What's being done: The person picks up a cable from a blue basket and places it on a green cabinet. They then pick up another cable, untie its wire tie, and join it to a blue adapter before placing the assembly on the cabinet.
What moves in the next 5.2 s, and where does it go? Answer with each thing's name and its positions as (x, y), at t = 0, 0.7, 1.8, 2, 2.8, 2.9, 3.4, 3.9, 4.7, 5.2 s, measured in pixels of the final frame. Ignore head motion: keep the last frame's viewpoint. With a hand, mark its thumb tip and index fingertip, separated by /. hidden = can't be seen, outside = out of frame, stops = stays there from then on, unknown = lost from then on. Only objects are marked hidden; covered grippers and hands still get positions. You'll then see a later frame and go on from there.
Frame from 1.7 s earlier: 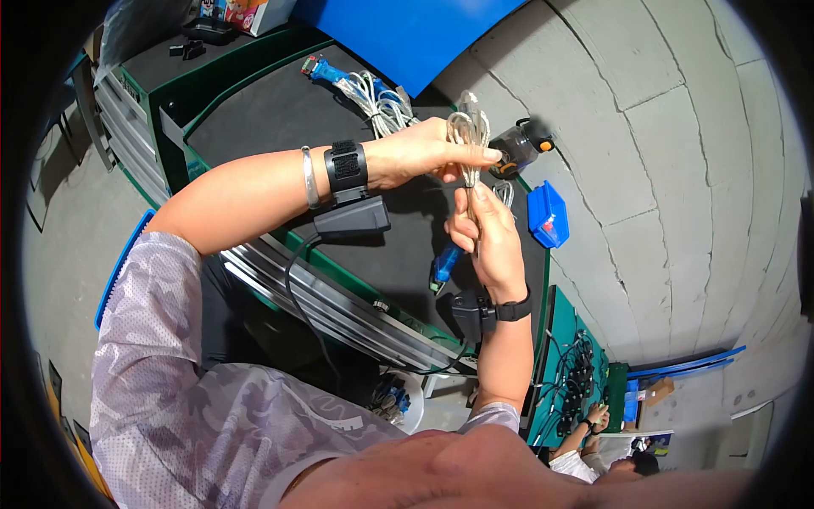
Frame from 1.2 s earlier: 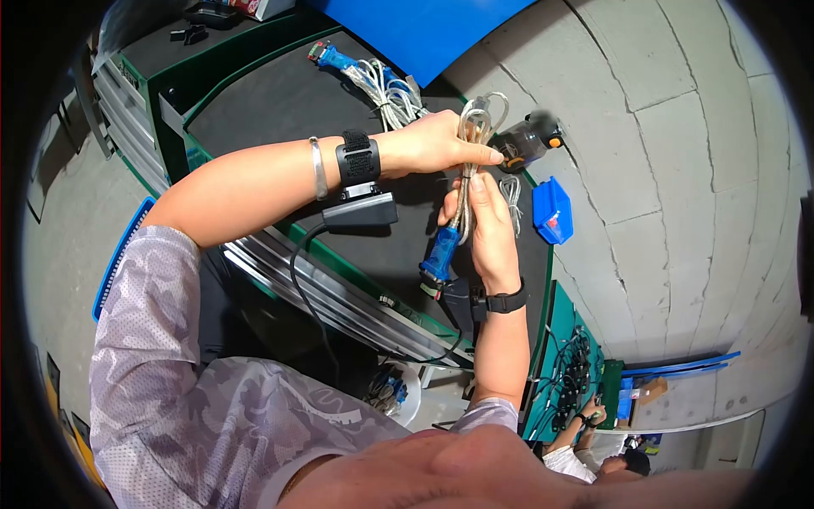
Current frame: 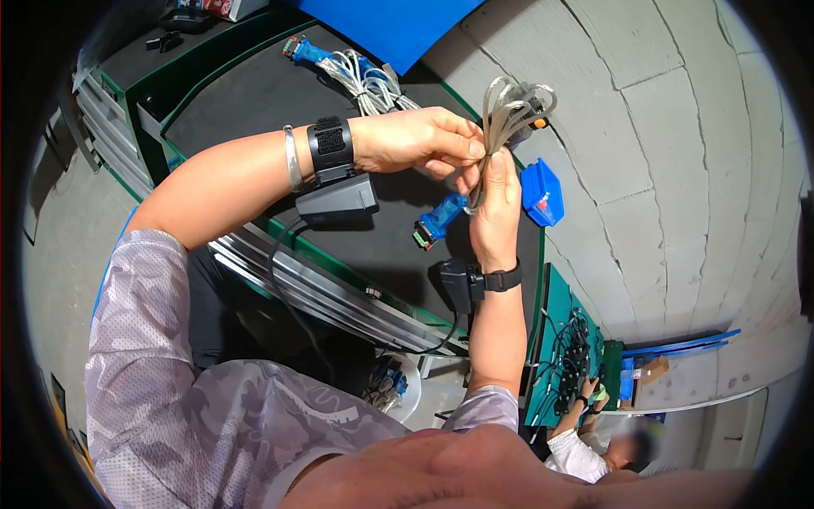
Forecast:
coiled silver cable with blue serial plug: (488, 153) (494, 155) (489, 165) (486, 167) (514, 158) (513, 158) (526, 164) (528, 162) (525, 163) (517, 160)
small serial terminal adapter: (422, 237) (417, 246) (419, 273) (423, 276) (424, 204) (423, 203) (445, 204) (444, 196) hidden hidden
left hand: (485, 147)/(478, 168) (485, 148)/(488, 146) (494, 162)/(484, 166) (492, 158)/(482, 161) (478, 164)/(469, 198) (477, 162)/(468, 197) (478, 169)/(466, 208) (478, 178)/(461, 199) (479, 177)/(462, 190) (463, 181)/(449, 155)
right hand: (500, 153)/(471, 152) (508, 156)/(477, 153) (494, 161)/(474, 166) (497, 159)/(476, 171) (525, 159)/(506, 149) (524, 159)/(505, 149) (539, 162)/(522, 152) (533, 158)/(510, 139) (541, 158)/(517, 138) (530, 157)/(515, 142)

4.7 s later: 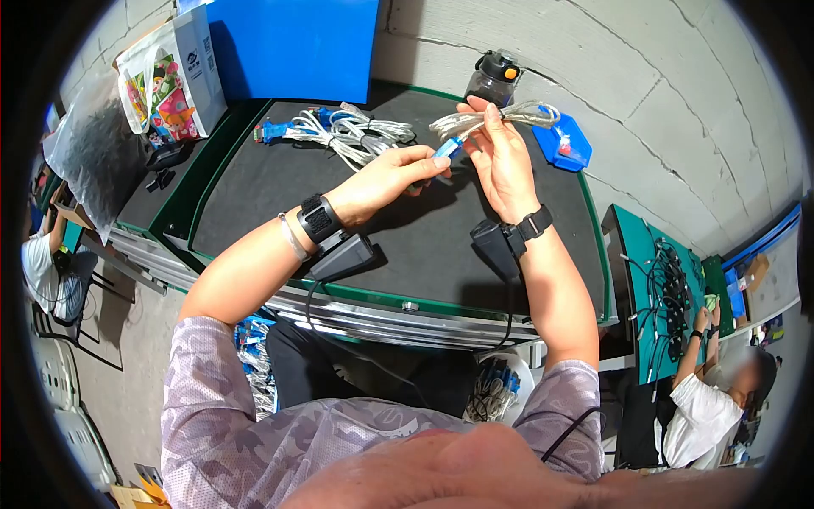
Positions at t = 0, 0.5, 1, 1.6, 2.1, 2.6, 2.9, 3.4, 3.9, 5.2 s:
small serial terminal adapter: hidden hidden hidden hidden hidden hidden (404, 201) (414, 197) (416, 175) (416, 136)
left hand: (445, 158)/(444, 177) (438, 169)/(420, 151) (441, 167)/(426, 135) (442, 150)/(440, 127) (437, 145)/(432, 120) (446, 155)/(444, 136) (432, 137)/(447, 134) (427, 136)/(431, 127) (428, 136)/(437, 143) (433, 147)/(433, 139)
right hand: (498, 106)/(472, 101) (485, 112)/(467, 105) (477, 114)/(464, 106) (463, 122)/(454, 114) (487, 109)/(472, 109) (486, 111)/(472, 112) (471, 118)/(453, 118) (475, 117)/(459, 118) (499, 107)/(480, 113) (457, 124)/(451, 122)

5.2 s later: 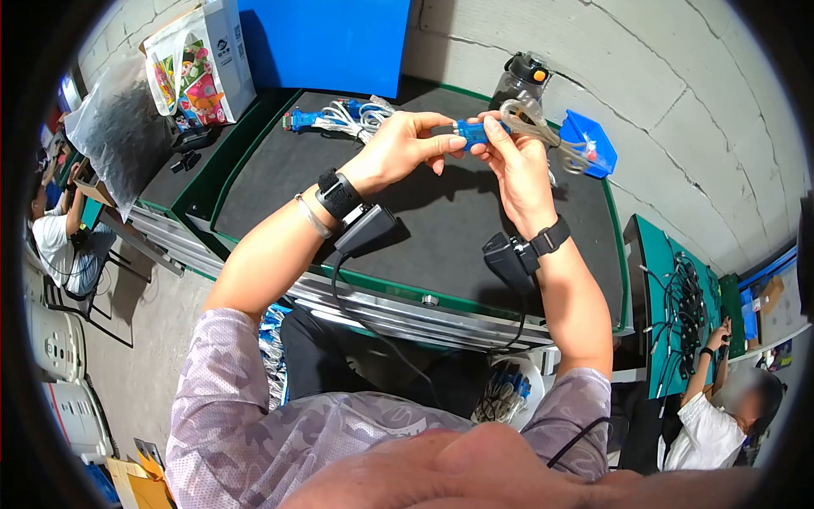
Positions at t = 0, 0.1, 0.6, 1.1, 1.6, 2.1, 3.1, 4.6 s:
coiled silver cable with blue serial plug: (524, 127) (529, 128) (525, 130) (511, 118) (500, 126) (504, 122) (520, 120) (503, 116)
left hand: (463, 143)/(463, 136) (463, 141)/(462, 137) (462, 135)/(462, 136) (461, 138)/(473, 132) (464, 146)/(473, 139) (465, 147)/(471, 140) (462, 149)/(468, 141) (449, 137)/(455, 120)
right hand: (487, 121)/(482, 119) (487, 120)/(480, 118) (497, 118)/(489, 116) (527, 109)/(507, 111) (514, 114)/(492, 117) (512, 114)/(491, 117) (494, 119)/(486, 120) (493, 120)/(481, 120)

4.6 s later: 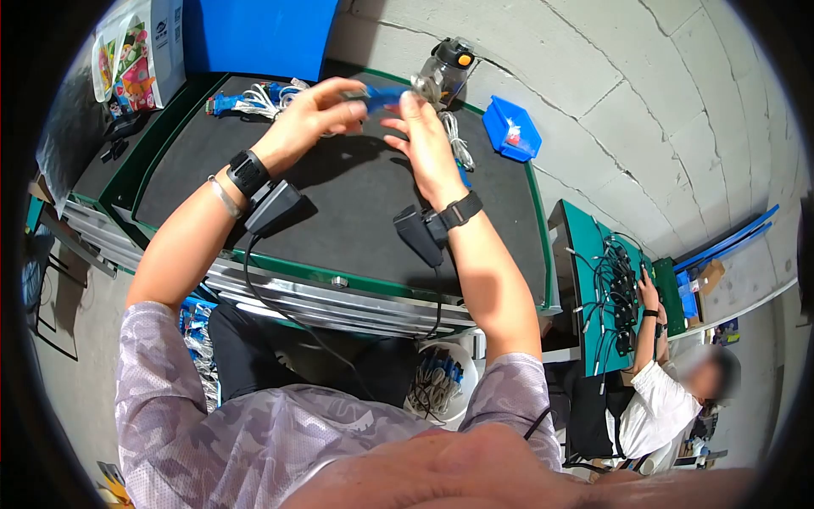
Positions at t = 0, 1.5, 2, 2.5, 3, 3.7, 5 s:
coiled silver cable with blue serial plug: (413, 93) (384, 124) hidden hidden hidden hidden hidden
coiled silver cable with blue serial plug: (262, 104) (356, 111) (403, 102) (404, 95) (404, 104) (397, 104) (426, 108)
small serial terminal adapter: (210, 107) hidden (351, 171) (361, 191) (364, 201) (363, 202) (356, 114)
left hand: (359, 115)/(368, 99) (350, 95)/(371, 80) (365, 126)/(361, 140) (363, 115)/(364, 94) (355, 104)/(356, 83) (356, 107)/(358, 95) (364, 109)/(360, 131)
right hand: (405, 98)/(395, 100) (343, 149)/(348, 124) (436, 89)/(401, 89) (380, 108)/(380, 89) (389, 111)/(383, 96) (386, 108)/(376, 103) (391, 108)/(385, 94)

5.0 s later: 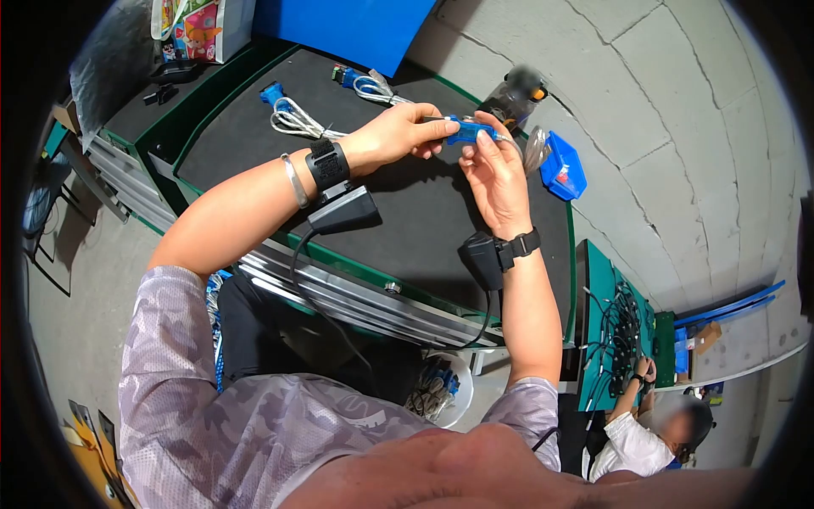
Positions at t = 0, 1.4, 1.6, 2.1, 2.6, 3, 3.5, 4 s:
small serial terminal adapter: (441, 126) (469, 147) (461, 139) stops
left hand: (458, 127)/(446, 146) (467, 133)/(478, 141) (468, 135)/(480, 143) (467, 137)/(478, 147) (466, 139)/(477, 143) stops
right hand: (485, 134)/(477, 116) (526, 129)/(507, 128) (517, 130)/(496, 128) stops

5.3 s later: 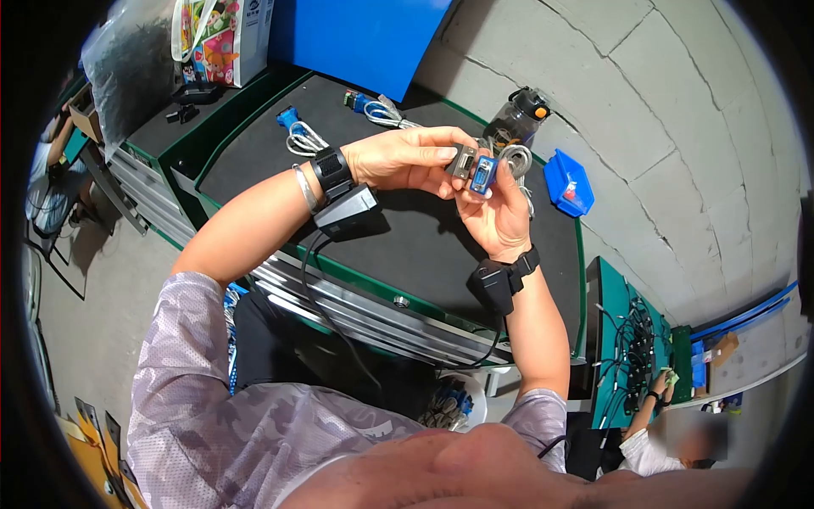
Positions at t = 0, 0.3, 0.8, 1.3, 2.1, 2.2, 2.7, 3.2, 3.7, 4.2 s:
coiled silver cable with blue serial plug: (506, 163) (508, 163) (516, 166) (488, 151) (486, 149) (487, 148) (491, 149) (498, 152) (517, 162) (522, 163)
left hand: (454, 148)/(477, 155) (451, 146)/(478, 153) (452, 136)/(479, 146) (459, 145)/(486, 152) (462, 141)/(484, 146) (459, 143)/(484, 146) (460, 140)/(483, 145) (458, 138)/(481, 145) (461, 139)/(481, 139) (460, 137)/(479, 136)

